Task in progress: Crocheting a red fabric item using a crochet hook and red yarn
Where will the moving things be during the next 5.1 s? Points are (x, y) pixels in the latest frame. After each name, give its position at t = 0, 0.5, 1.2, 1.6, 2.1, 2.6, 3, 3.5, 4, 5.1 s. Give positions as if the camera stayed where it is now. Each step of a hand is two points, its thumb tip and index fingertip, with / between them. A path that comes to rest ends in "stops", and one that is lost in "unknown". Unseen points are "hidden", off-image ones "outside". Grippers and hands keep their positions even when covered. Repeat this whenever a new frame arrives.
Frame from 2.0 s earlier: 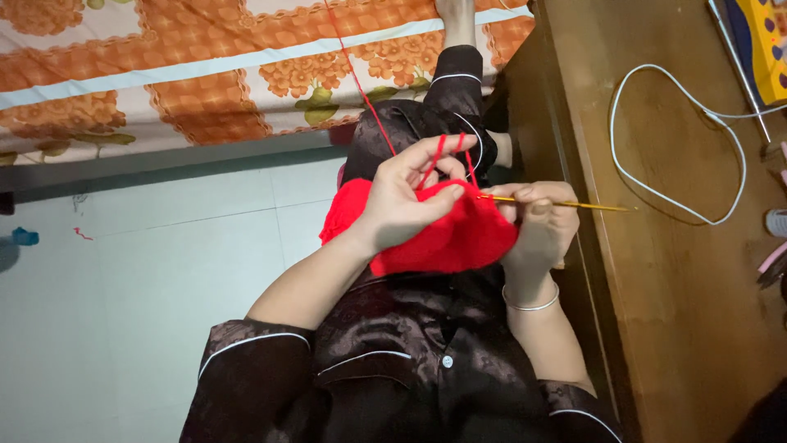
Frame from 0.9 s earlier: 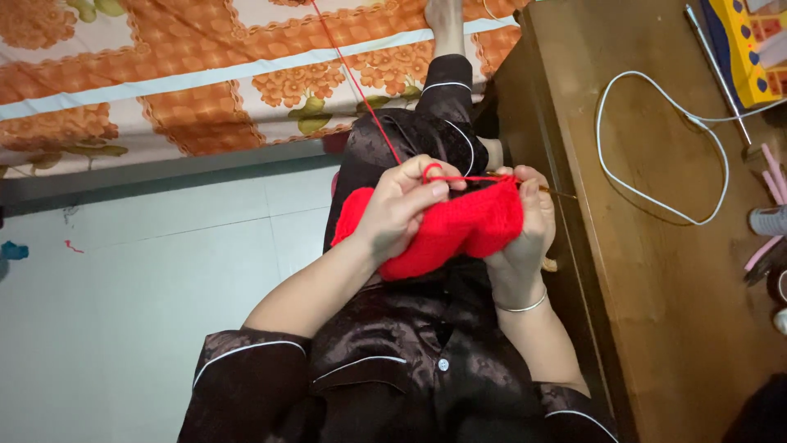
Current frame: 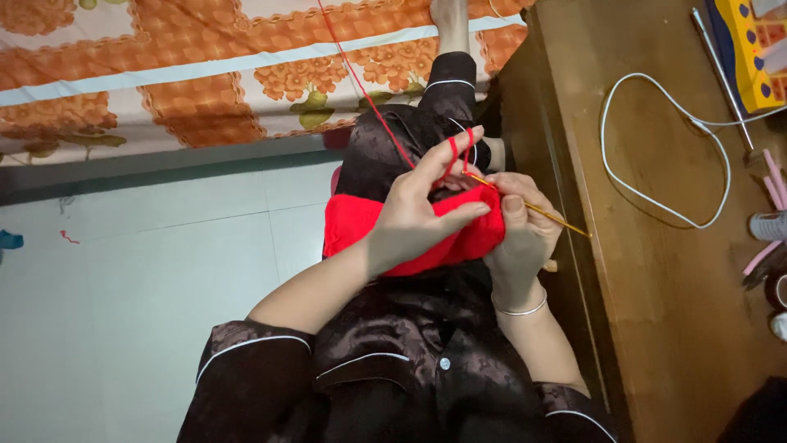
red crocheted fabric: (424, 240) (425, 252) (425, 253) (424, 249) (423, 245) (419, 232) (390, 217) (388, 208) (371, 209) (406, 206)
gold crochet hook: (529, 204) (553, 206) (566, 201) (554, 190) (512, 211) (503, 161) (435, 138) (420, 133) (410, 137) (465, 155)
left hand: (493, 208)/(476, 124) (475, 206)/(476, 128) (464, 211)/(483, 150) (471, 208)/(488, 152) (469, 188)/(482, 137) (447, 176)/(454, 128) (396, 148)/(403, 105) (380, 143)/(383, 110) (371, 144)/(376, 112) (421, 157)/(430, 119)
right hand: (511, 196)/(499, 189) (527, 203)/(509, 196) (545, 206)/(515, 207) (541, 189)/(519, 195) (482, 195)/(473, 184) (461, 163)/(452, 159) (428, 171)/(429, 160) (456, 174)/(457, 169) (391, 213)/(383, 189) (438, 157)/(430, 150)

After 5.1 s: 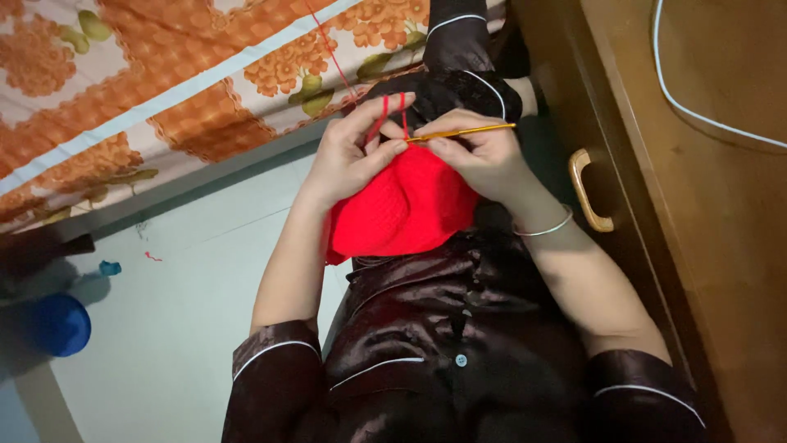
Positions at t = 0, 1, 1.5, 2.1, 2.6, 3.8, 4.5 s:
red crocheted fabric: (403, 207) (398, 210) (409, 215) (411, 224) (417, 212) (420, 217) (416, 224)
gold crochet hook: (461, 132) (471, 144) (482, 147) (492, 154) (507, 141) (510, 129) (521, 135)
left hand: (411, 145)/(410, 99) (362, 125)/(373, 112) (417, 177)/(370, 86) (423, 194)/(400, 98) (423, 175)/(393, 82) (444, 194)/(401, 99) (429, 185)/(407, 91)
right hand: (429, 142)/(419, 135) (435, 145)/(430, 144) (444, 151)/(437, 146) (457, 155)/(451, 153) (473, 143)/(466, 146) (483, 133)/(481, 136) (494, 139)/(488, 144)

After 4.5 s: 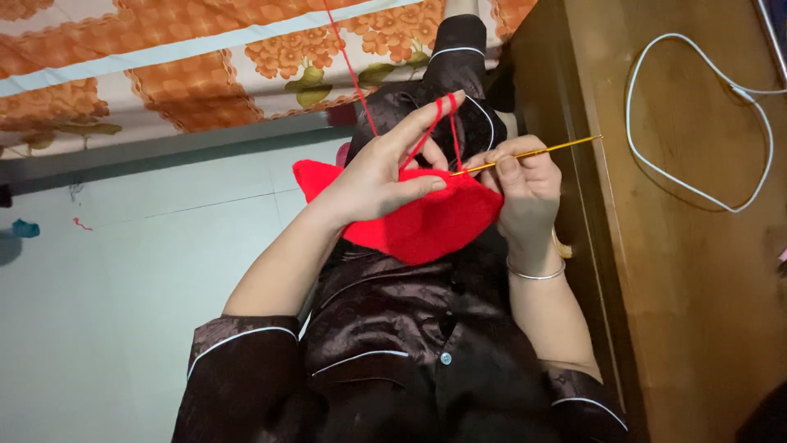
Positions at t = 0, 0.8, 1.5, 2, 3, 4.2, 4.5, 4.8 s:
gold crochet hook: (526, 155) (522, 173) (527, 175) (537, 173) (553, 184) (532, 205) (545, 190) (540, 172)
left hand: (440, 184)/(441, 95) (450, 183)/(453, 92) (452, 189)/(455, 98) (450, 189)/(453, 97) (459, 191)/(460, 97) (447, 179)/(449, 101) (454, 179)/(451, 89) (454, 182)/(448, 79)
right hand: (503, 155)/(495, 159) (492, 168)/(487, 163) (495, 174)/(488, 173) (496, 176)/(490, 174) (501, 175)/(495, 179) (471, 181)/(472, 179) (484, 171)/(481, 172) (498, 173)/(489, 174)

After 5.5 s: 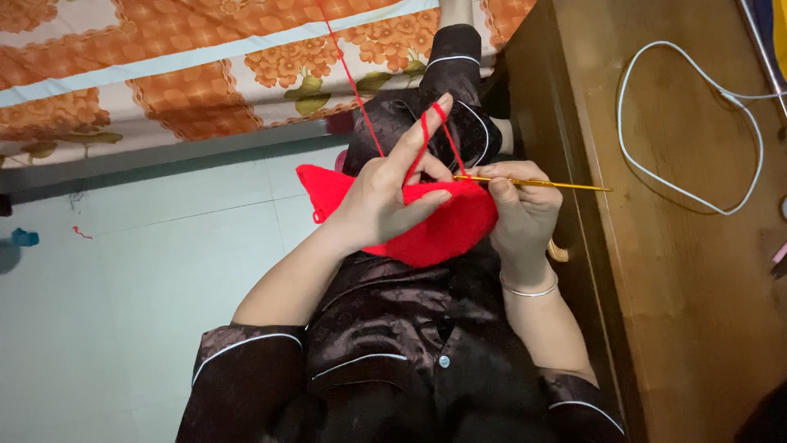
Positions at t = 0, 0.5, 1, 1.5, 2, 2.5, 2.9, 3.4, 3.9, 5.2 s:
gold crochet hook: (531, 182) (538, 179) (546, 197) (522, 214) (518, 213) (489, 204) (486, 202) (516, 220) (520, 210) (493, 228)
left hand: (451, 195)/(448, 92) (452, 195)/(448, 92) (449, 193)/(449, 104) (454, 183)/(461, 116) (462, 187)/(442, 100) (447, 173)/(421, 92) (460, 176)/(428, 95) (438, 173)/(428, 93) (438, 162)/(430, 76) (445, 171)/(430, 84)
right hand: (494, 179)/(486, 174) (498, 179)/(484, 180) (485, 185)/(481, 185) (467, 184)/(463, 181) (475, 188)/(473, 175) (471, 189)/(468, 179) (471, 183)/(464, 178) (479, 200)/(472, 201) (496, 195)/(481, 193) (472, 209)/(463, 208)

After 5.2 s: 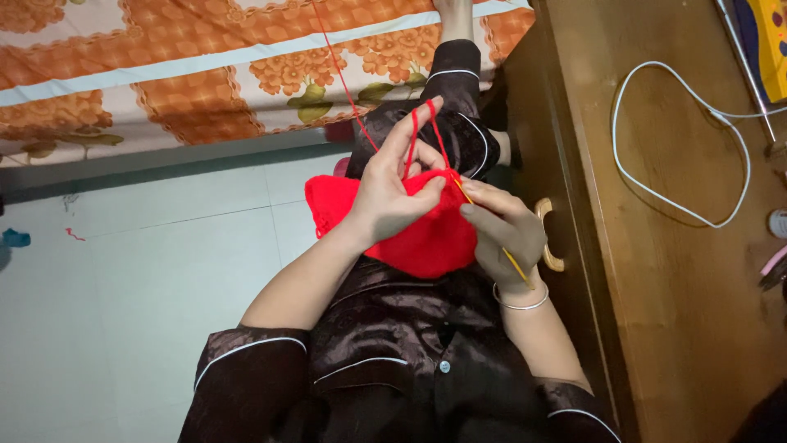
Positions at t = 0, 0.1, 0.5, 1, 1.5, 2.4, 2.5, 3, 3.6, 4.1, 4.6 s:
red crocheted fabric: (421, 234) (420, 234) (422, 231) (426, 232) (426, 232) (425, 233) (426, 233) (432, 234) (418, 233) (418, 251) (426, 242)
gold crochet hook: (494, 234) (492, 236) (523, 214) (522, 198) (526, 199) (541, 208) (541, 211) (509, 231) (479, 202) (526, 251) (550, 230)
left hand: (448, 177)/(436, 93) (443, 178)/(437, 98) (439, 178)/(438, 101) (453, 188)/(453, 110) (461, 191)/(453, 95) (451, 191)/(446, 108) (451, 190)/(446, 106) (457, 180)/(459, 114) (452, 171)/(409, 96) (458, 193)/(451, 89) (465, 186)/(473, 83)
right hand: (474, 215)/(465, 213) (470, 217)/(460, 216) (502, 200)/(492, 200) (511, 194)/(502, 186) (520, 197)/(506, 190) (533, 205)/(515, 193) (529, 206)/(512, 193) (482, 206)/(473, 198) (472, 189)/(450, 180) (496, 240)/(479, 228) (530, 215)/(500, 208)

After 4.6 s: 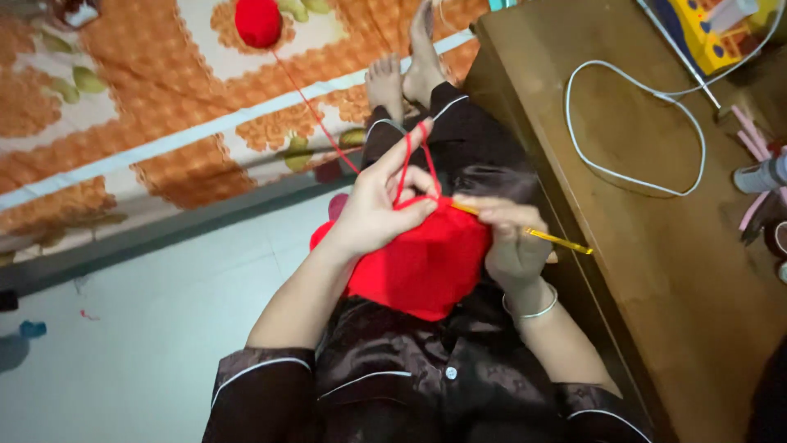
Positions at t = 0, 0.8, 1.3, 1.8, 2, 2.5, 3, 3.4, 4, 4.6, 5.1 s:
red crocheted fabric: (416, 261) (443, 232) (442, 237) (441, 237) (441, 237) (445, 241) (446, 238) (453, 243) (460, 241) (452, 245) (453, 244)
gold crochet hook: (521, 229) (534, 174) (530, 175) (528, 170) (526, 172) (514, 196) (503, 185) (520, 197) (556, 197) (557, 189) (524, 188)
left hand: (440, 205)/(427, 117) (478, 179)/(471, 112) (474, 182)/(474, 112) (472, 181)/(481, 111) (473, 182)/(477, 115) (476, 183)/(472, 126) (475, 216)/(468, 157) (486, 198)/(452, 130) (491, 199)/(472, 121) (485, 212)/(481, 141) (489, 196)/(483, 132)
right hand: (500, 219)/(475, 217) (527, 171)/(514, 172) (524, 173)/(513, 175) (524, 169)/(514, 172) (524, 171)/(513, 173) (493, 187)/(492, 182) (506, 182)/(501, 170) (505, 191)/(500, 182) (544, 193)/(525, 188) (557, 184)/(535, 189) (528, 182)/(513, 182)

